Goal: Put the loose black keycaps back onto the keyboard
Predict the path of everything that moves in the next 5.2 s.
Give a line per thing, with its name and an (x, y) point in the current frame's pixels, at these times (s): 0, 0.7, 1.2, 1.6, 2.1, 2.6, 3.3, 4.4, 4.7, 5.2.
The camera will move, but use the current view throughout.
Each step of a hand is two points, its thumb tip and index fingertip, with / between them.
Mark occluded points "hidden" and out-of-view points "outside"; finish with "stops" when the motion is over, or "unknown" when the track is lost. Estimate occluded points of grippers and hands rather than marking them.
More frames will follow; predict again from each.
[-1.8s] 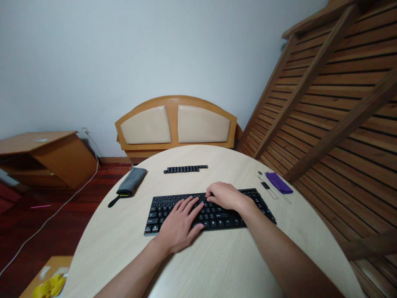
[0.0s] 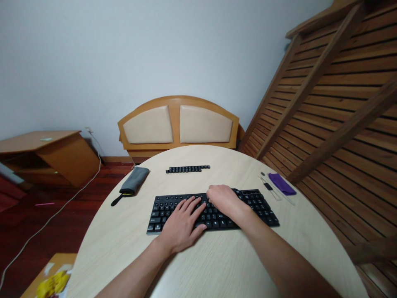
black keycap: (200, 170) (200, 170) (204, 178) (204, 194) (204, 199) (204, 200) hidden (206, 204) stops
right hand: (211, 196)/(211, 199) (204, 178)/(202, 168) (206, 179)/(205, 176) (205, 195)/(203, 195) (206, 200)/(205, 197) (207, 197)/(203, 198) (212, 225)/(210, 197) (216, 221)/(212, 198) stops

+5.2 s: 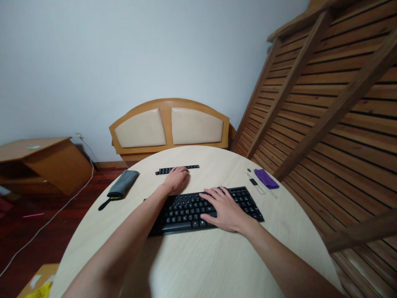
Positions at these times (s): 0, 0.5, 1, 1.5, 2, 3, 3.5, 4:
black keyboard: (201, 209) (201, 209) (202, 215) (201, 217) (201, 218) stops
black keycap: (187, 171) (184, 181) (184, 202) (188, 205) (188, 206) stops
left hand: (188, 177)/(190, 177) (186, 183)/(188, 182) (185, 205)/(187, 202) (186, 207)/(189, 204) (186, 209)/(191, 208) (186, 208)/(186, 206) (186, 207)/(187, 207) (181, 182)/(184, 179)
right hand: (202, 217)/(199, 196) (202, 217)/(199, 196) (200, 223)/(200, 202) (200, 226)/(198, 203) (200, 230)/(198, 205) (194, 243)/(188, 211) stops

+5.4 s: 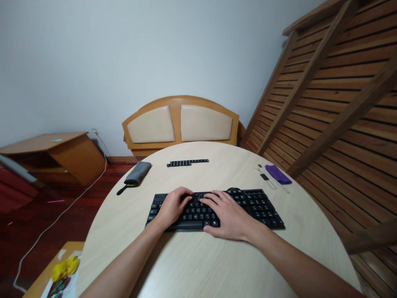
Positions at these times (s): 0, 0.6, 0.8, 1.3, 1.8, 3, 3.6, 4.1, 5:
black keyboard: (213, 209) (213, 209) (213, 209) (213, 209) (213, 209) (213, 209) (226, 206) stops
left hand: (191, 196)/(193, 194) (192, 200)/(195, 198) (193, 201)/(197, 200) (194, 200)/(200, 200) (194, 201)/(197, 199) (196, 208)/(197, 201) (194, 206)/(193, 189) (186, 189)/(186, 182) (164, 172)/(164, 173)
right hand: (206, 230)/(200, 201) (207, 230)/(199, 201) (207, 231)/(200, 201) (207, 231)/(199, 201) (206, 230)/(199, 201) (207, 228)/(201, 199) (213, 214)/(215, 200) (209, 226)/(204, 194) (209, 227)/(204, 194)

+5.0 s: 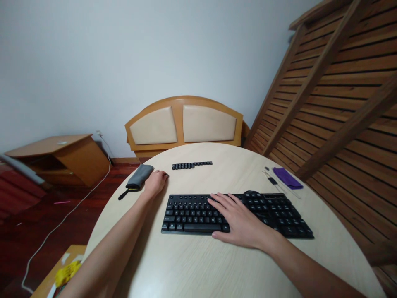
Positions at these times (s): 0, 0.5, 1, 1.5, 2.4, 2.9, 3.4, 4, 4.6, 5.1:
black keycap: (167, 175) (169, 197) (169, 201) (170, 202) (170, 202) (170, 203) (170, 203) (170, 204) (170, 204) hidden
black keycap: (174, 168) (174, 168) (174, 168) (174, 168) (174, 168) (174, 168) (174, 168) (174, 168) (173, 169) (174, 191)
left hand: (166, 176)/(167, 177) (169, 198)/(171, 199) (169, 202)/(173, 204) (169, 201)/(173, 204) (172, 201)/(171, 203) (172, 201)/(171, 203) (171, 202)/(171, 204) (172, 182)/(172, 179) (174, 171)/(174, 168) (175, 191)/(177, 187)

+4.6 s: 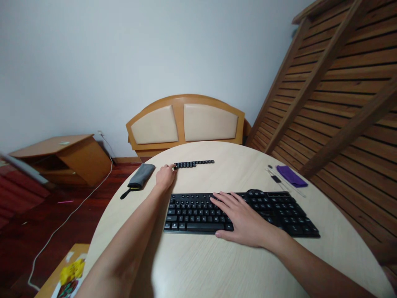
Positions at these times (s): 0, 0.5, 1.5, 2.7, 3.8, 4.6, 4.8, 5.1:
black keycap: (174, 168) (176, 190) (176, 200) (177, 201) hidden hidden hidden hidden
black keycap: (195, 166) (195, 166) (195, 166) (195, 166) (195, 166) (194, 166) (199, 172) (208, 183)
left hand: (175, 170)/(175, 167) (177, 190)/(179, 186) (177, 200)/(178, 201) (179, 200)/(180, 202) (189, 201)/(190, 191) (194, 209)/(194, 190) (194, 209)/(194, 191) (194, 211)/(198, 194)

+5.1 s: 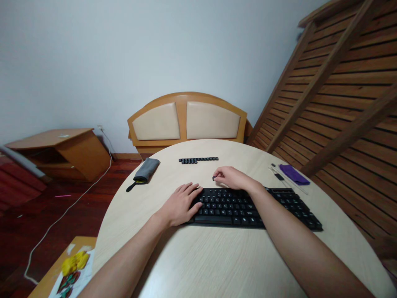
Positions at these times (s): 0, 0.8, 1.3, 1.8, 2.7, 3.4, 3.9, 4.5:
black keycap: (214, 178) (214, 191) (213, 194) stops
black keycap: (195, 162) (195, 162) (195, 162) (195, 162) (195, 162) (195, 162) (197, 164) (206, 184)
left hand: (202, 204)/(205, 189) (204, 216)/(211, 199) (204, 216)/(211, 199) (204, 215)/(211, 198) (205, 215)/(205, 197) stops
right hand: (215, 180)/(214, 180) (214, 193)/(214, 194) (214, 195)/(213, 192) (215, 194)/(214, 195) (218, 193)/(215, 194) (201, 171)/(199, 164) (198, 169)/(198, 163) (208, 186)/(204, 184)

